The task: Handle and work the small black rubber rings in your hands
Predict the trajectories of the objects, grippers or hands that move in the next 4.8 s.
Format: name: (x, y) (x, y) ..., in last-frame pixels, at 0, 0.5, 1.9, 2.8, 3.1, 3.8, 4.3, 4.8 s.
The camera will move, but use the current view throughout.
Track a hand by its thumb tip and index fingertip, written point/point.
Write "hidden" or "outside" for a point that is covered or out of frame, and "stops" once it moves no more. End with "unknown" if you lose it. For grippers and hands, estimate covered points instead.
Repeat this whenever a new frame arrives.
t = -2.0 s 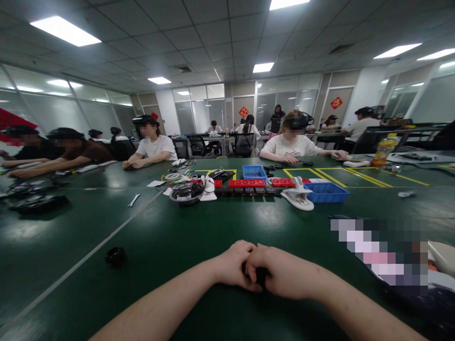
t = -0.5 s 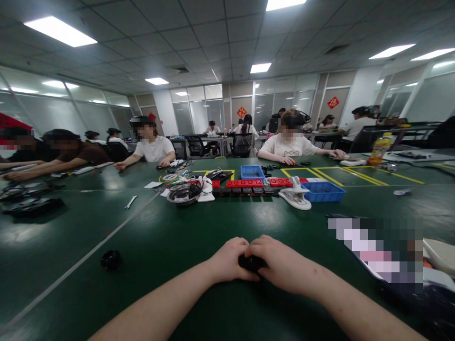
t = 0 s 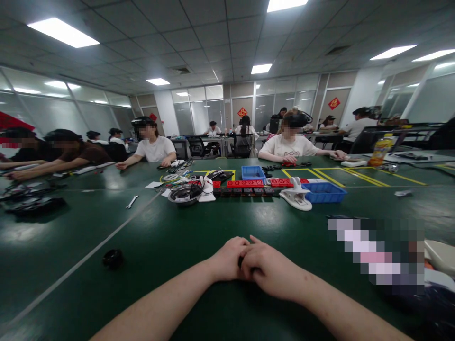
black ring with narrow neck: (242, 264) (249, 267) (248, 268) (248, 270) (244, 269) (251, 271) (247, 265) (242, 264)
black ring: (247, 263) (256, 256) (255, 259) (259, 267) (261, 276) (257, 261) (255, 260) (252, 266)
left hand: (254, 282)/(257, 259) (267, 287)/(255, 255) (264, 295)/(260, 253) (261, 290)/(259, 267) (256, 293)/(256, 274) (270, 295)/(259, 261) (262, 282)/(256, 263) (256, 287)/(254, 269)
right hand: (257, 270)/(248, 284) (253, 257)/(257, 255) (251, 266)/(254, 255) (261, 275)/(251, 268) (266, 284)/(251, 296) (255, 266)/(256, 261) (256, 266)/(252, 259) (260, 273)/(251, 290)

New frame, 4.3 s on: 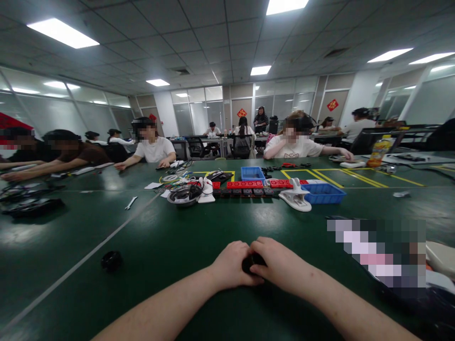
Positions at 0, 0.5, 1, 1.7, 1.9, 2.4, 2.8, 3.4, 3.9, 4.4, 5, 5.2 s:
black ring: (255, 261) (252, 268) (257, 263) (257, 272) (256, 277) (257, 265) (258, 264) (255, 279) (252, 267) (256, 260) (255, 259) (256, 264)
left hand: (262, 284)/(256, 264) (256, 289)/(254, 271) (266, 294)/(260, 257) (257, 295)/(261, 265) (253, 293)/(261, 263) (263, 297)/(265, 260) (269, 296)/(263, 263) (255, 295)/(258, 274) (256, 286)/(263, 259) (268, 289)/(258, 259) (265, 283)/(255, 265) (259, 286)/(257, 265)
right hand: (256, 268)/(252, 260) (260, 275)/(251, 292) (252, 269)/(255, 259) (263, 286)/(251, 275) (261, 286)/(254, 293) (251, 270)/(255, 260) (254, 268)/(258, 262) (264, 286)/(249, 288) (256, 272)/(246, 272) (253, 264)/(255, 258) (253, 263)/(256, 257) (258, 272)/(251, 263)

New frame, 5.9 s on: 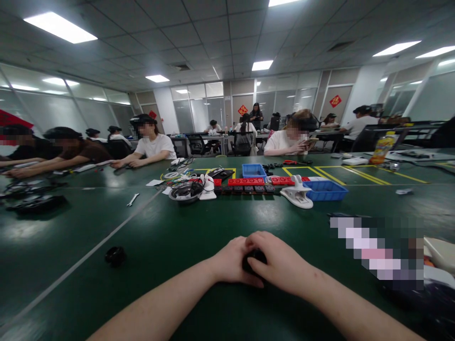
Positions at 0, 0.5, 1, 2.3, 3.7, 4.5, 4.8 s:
black ring with narrow neck: (247, 265) (251, 266) hidden (248, 250) (250, 253) (241, 257) (246, 258)
black ring: (256, 259) (259, 257) (257, 270) (254, 244) (256, 248) (254, 251) (254, 252)
left hand: (260, 285)/(265, 252) (267, 286)/(259, 257) (252, 284)/(260, 259) (257, 262)/(251, 251) (260, 269)/(252, 256) (252, 273)/(251, 265) (258, 278)/(256, 236)
right hand: (255, 262)/(248, 257) (255, 260)/(258, 255) (260, 277)/(251, 288) (246, 247)/(253, 242) (246, 252)/(252, 247) (253, 266)/(248, 278) (249, 251)/(248, 234)

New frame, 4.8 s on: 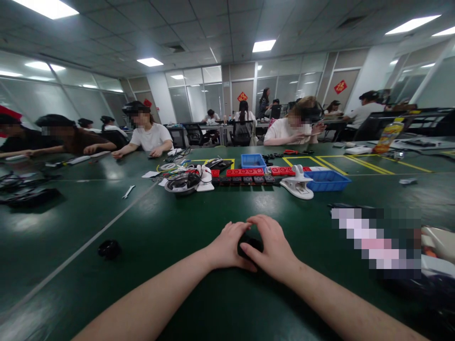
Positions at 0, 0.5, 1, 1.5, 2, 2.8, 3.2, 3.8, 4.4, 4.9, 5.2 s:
left hand: (255, 270)/(254, 227) (258, 261)/(251, 243) (248, 265)/(248, 254) (259, 272)/(250, 241) (252, 261)/(248, 248) (251, 269)/(255, 240) (259, 267)/(249, 246) (250, 261)/(249, 249) (255, 273)/(258, 239) (259, 269)/(254, 244) (255, 271)/(254, 245)
right hand: (246, 244)/(245, 226) (244, 244)/(250, 239) (251, 256)/(249, 270) (241, 246)/(250, 239) (244, 246)/(249, 242) (247, 253)/(240, 240) (245, 239)/(253, 239) (253, 255)/(246, 251) (251, 244)/(245, 239) (241, 243)/(251, 241) (247, 253)/(246, 247)

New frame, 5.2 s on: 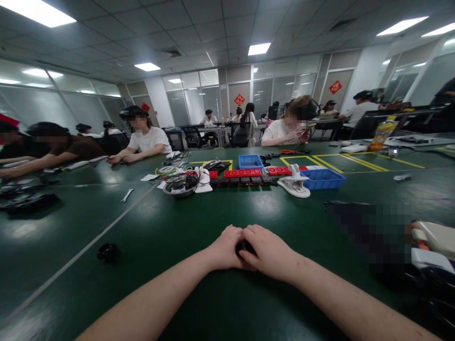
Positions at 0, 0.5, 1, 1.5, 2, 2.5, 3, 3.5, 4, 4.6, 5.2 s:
left hand: (253, 270)/(252, 244) (255, 271)/(253, 250) (256, 272)/(254, 249) (254, 261)/(254, 242) (245, 262)/(249, 246) (250, 259)/(250, 238) (254, 258)/(250, 243) (244, 259)/(247, 250) (251, 264)/(250, 236) (252, 261)/(249, 243) (244, 261)/(248, 250)
right hand: (245, 252)/(244, 246) (272, 208)/(274, 193) (276, 202)/(288, 188) (236, 242)/(242, 238) (250, 263)/(245, 266) (247, 244)/(241, 241) (243, 235)/(248, 238) (247, 251)/(240, 254) (242, 248)/(241, 235) (241, 242)/(246, 242) (248, 256)/(242, 269)

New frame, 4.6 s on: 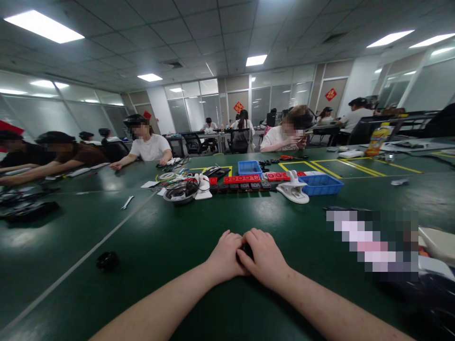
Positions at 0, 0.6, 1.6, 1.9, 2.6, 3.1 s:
black ring with narrow neck: (242, 255) (233, 255) (241, 253) (239, 255) (235, 235) (236, 235)
black ring: (247, 249) hidden (247, 251) (245, 254) (259, 234) (259, 235)
left hand: (252, 269)/(249, 251) (244, 270)/(248, 257) (251, 270)/(245, 252) (249, 271)/(247, 253) (243, 245)/(234, 228) (242, 238)/(231, 214)
right hand: (241, 249)/(245, 249) (248, 264)/(241, 278) (241, 255)/(244, 250) (241, 257)/(241, 253) (256, 235)/(262, 233) (252, 239)/(250, 229)

